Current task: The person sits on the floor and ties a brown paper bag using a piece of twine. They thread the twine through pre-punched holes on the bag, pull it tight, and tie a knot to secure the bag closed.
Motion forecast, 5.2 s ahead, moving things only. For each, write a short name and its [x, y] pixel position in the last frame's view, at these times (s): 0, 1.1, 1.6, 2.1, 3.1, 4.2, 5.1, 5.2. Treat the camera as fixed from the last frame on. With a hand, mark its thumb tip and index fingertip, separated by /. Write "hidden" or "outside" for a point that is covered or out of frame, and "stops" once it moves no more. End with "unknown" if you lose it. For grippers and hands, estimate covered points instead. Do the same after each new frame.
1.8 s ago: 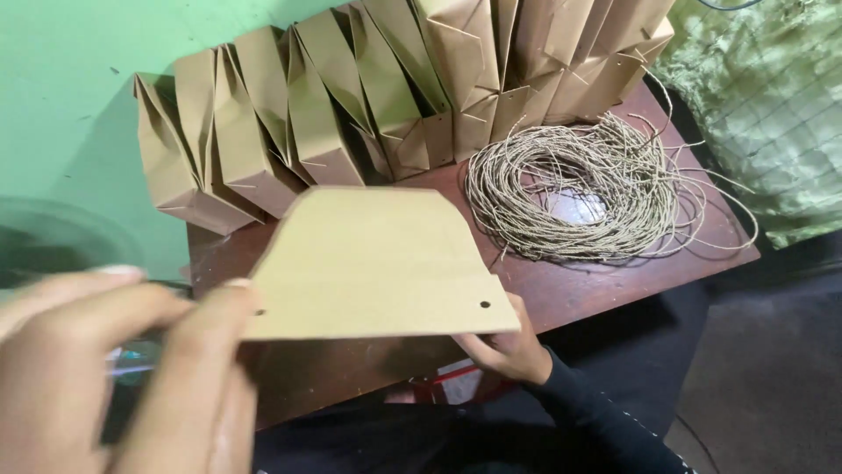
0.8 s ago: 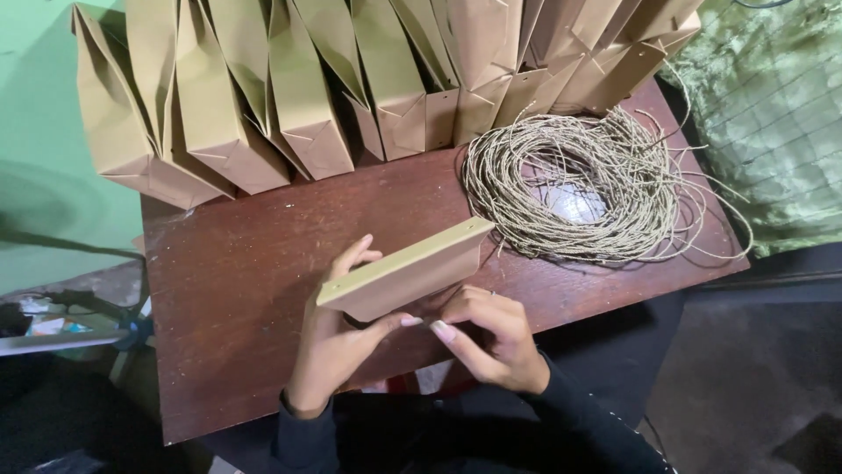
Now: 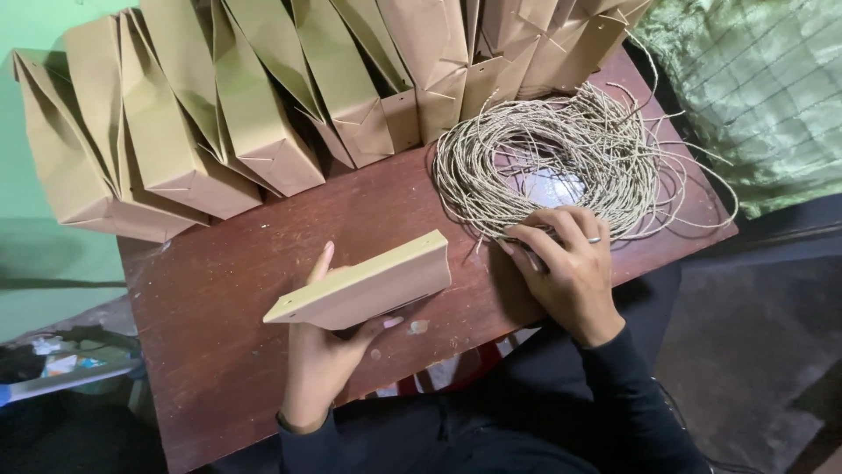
piece of twine: hidden [487, 307] [457, 309] [450, 331] [481, 425] [446, 407] [443, 418] [442, 423]
left hand: [390, 315]/[324, 243] [361, 362]/[365, 368] [464, 369]/[460, 390] [453, 392]/[444, 427] [482, 452]/[462, 468] [401, 427]/[389, 432] [313, 367]/[286, 361] [296, 360]/[271, 354]
right hand: [504, 237]/[510, 233] [501, 341]/[501, 337] [462, 407]/[459, 393] [503, 274]/[477, 243] [520, 336]/[504, 335] [500, 368]/[491, 352] [453, 408]/[461, 410] [452, 414]/[465, 415]

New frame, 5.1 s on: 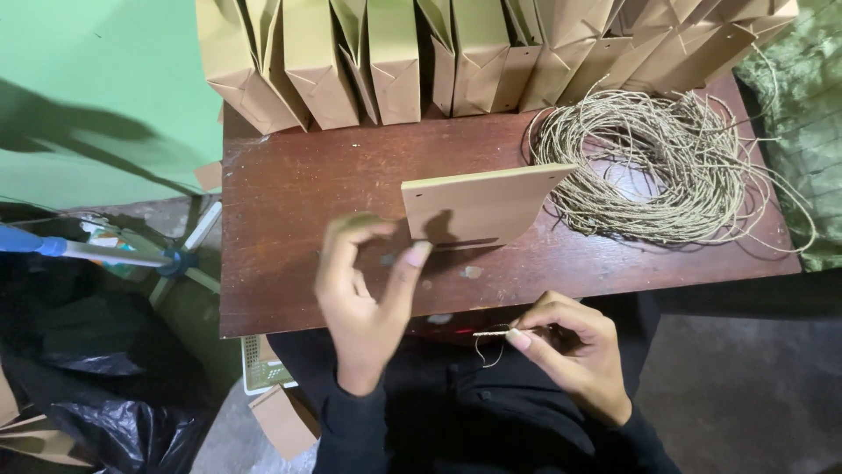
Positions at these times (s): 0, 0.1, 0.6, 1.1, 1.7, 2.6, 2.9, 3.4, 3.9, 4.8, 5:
brown paper bag with punched holes: [476, 208] [476, 208] [518, 219] [589, 277] [589, 279] [579, 279] [574, 274] [571, 278] [561, 280] [524, 283] [445, 267]
piece of twine: [497, 340] [496, 342] [515, 326] [554, 338] [560, 336] [549, 356] [550, 355] [557, 355] [515, 359] [516, 317] [475, 304]
left hand: [419, 243]/[396, 233] [410, 231]/[386, 222] [468, 221]/[457, 227] [527, 287]/[509, 295] [532, 297]/[516, 302] [530, 305]/[515, 307] [524, 309]/[506, 310] [524, 311]/[518, 307] [446, 292]/[434, 295] [500, 300]/[515, 291] [377, 271]/[405, 261]
right hand: [510, 332]/[516, 337] [509, 336]/[519, 341] [527, 318]/[540, 322] [576, 344]/[591, 353] [582, 331]/[590, 343] [550, 309]/[573, 321] [534, 295]/[559, 310] [533, 308]/[561, 308] [527, 299]/[554, 298] [540, 331]/[549, 322] [584, 339]/[581, 335]

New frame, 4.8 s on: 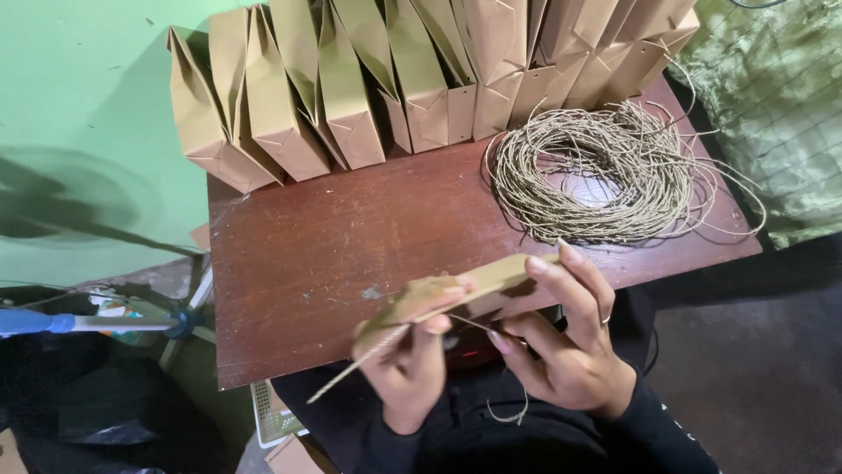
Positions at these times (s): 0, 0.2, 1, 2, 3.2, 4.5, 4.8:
brown paper bag with punched holes: [480, 292] [407, 288] [297, 292] [429, 300] [441, 307] [454, 326] [426, 350]
piece of twine: [467, 324] [431, 318] [452, 302] [440, 365] [448, 397] [439, 410] [518, 394]
left hand: [442, 309]/[457, 300] [336, 299]/[364, 287] [166, 318]/[206, 294] [364, 308]/[383, 296] [383, 344]/[403, 321] [402, 394]/[431, 361] [378, 393]/[406, 370]
right hand: [496, 334]/[506, 326] [532, 336]/[538, 334] [806, 267]/[785, 288] [524, 303]/[539, 288] [504, 308]/[533, 332] [540, 380]/[531, 320] [586, 288]/[575, 251]

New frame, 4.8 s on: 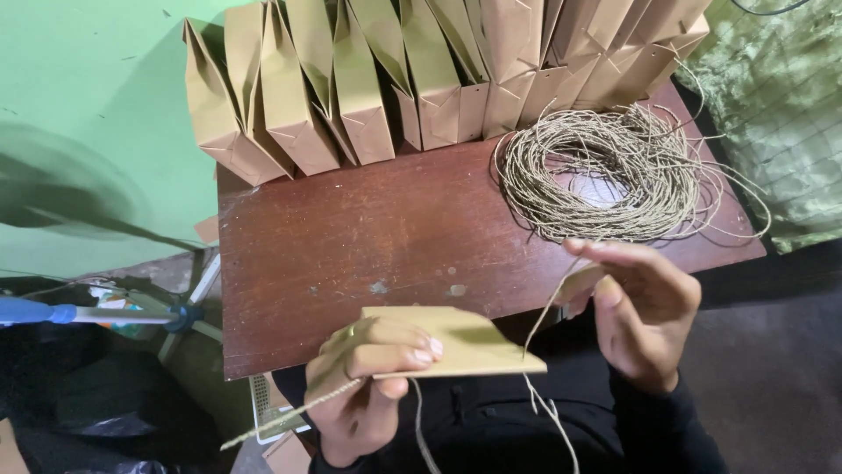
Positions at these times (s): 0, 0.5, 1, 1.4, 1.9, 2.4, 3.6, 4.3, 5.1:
brown paper bag with punched holes: [445, 342] [423, 348] [410, 347] [381, 259] [389, 252] [417, 238] [409, 235] [411, 237] [404, 241]
piece of twine: [533, 388] [520, 362] [581, 325] [530, 246] [539, 265] [514, 361] [492, 361] [480, 358] [484, 357]
left hand: [399, 382]/[423, 362] [419, 396]/[433, 384] [561, 423]/[531, 443] [474, 346]/[464, 329] [434, 325]/[445, 323] [463, 318]/[467, 310] [460, 325]/[438, 302] [466, 319]/[447, 310] [455, 325]/[446, 323]
right hand: [599, 286]/[589, 250] [631, 241]/[623, 223] [681, 211]/[702, 209] [739, 195]/[753, 201] [789, 188]/[801, 195] [636, 247]/[645, 250] [468, 295]/[465, 298] [464, 307]/[464, 305] [469, 319]/[462, 307]

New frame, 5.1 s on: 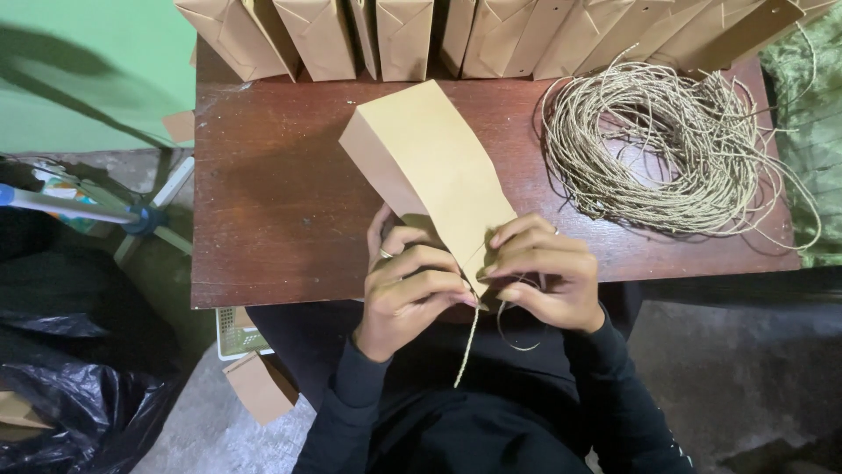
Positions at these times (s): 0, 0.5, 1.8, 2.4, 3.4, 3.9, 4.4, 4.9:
brown paper bag with punched holes: [434, 184] [464, 209] [580, 264] [583, 263] [576, 264] [540, 283] [551, 266] [555, 264]
piece of twine: [507, 336] [571, 357] [547, 348] [548, 339] [532, 339] [480, 358] [483, 339] [514, 261]
left hand: [480, 295]/[468, 290] [463, 309]/[446, 306] [470, 428]/[413, 413] [490, 409]/[438, 397] [421, 370]/[407, 384] [356, 381]/[330, 376] [300, 434]/[310, 396] [510, 340]/[469, 293]
right hand: [496, 291]/[488, 274] [542, 275]/[559, 239] [699, 307]/[694, 279] [702, 314]/[702, 281] [697, 302]/[686, 271] [581, 302]/[564, 265] [591, 277]/[610, 234] [606, 265]/[626, 227]

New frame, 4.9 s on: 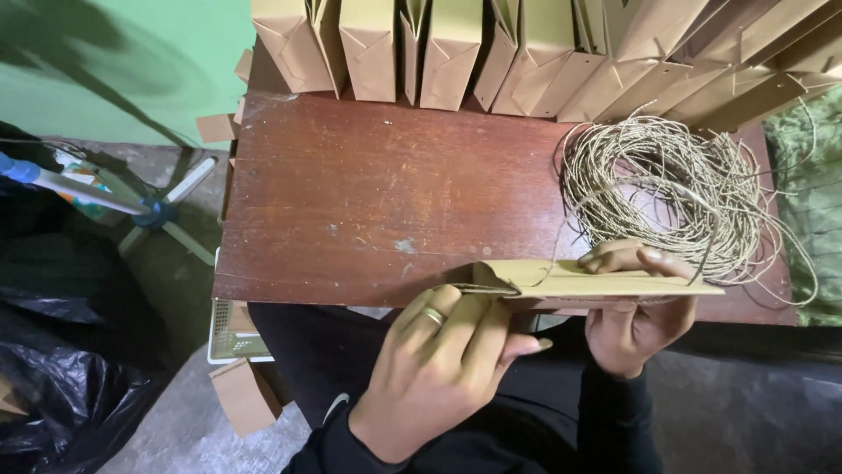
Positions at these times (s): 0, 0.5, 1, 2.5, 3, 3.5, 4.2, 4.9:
brown paper bag with punched holes: [579, 283] [592, 294] [589, 296] [567, 278] [583, 302] [570, 295] [579, 301] [578, 313]
piece of twine: [539, 276] [558, 266] [541, 265] [572, 292] [580, 322] [527, 324] [497, 325] [496, 316]
left hand: [538, 346]/[498, 301] [498, 301]/[498, 245] [531, 316]/[485, 331] [559, 344]/[498, 368] [536, 336]/[489, 359] [467, 318]/[434, 353] [525, 336]/[438, 359] [506, 331]/[425, 339]
right hand: [624, 290]/[643, 258] [636, 305]/[658, 290] [635, 310]/[643, 268] [680, 390]/[621, 357] [722, 320]/[634, 305] [716, 310]/[638, 301] [711, 320]/[641, 301] [664, 360]/[681, 319]

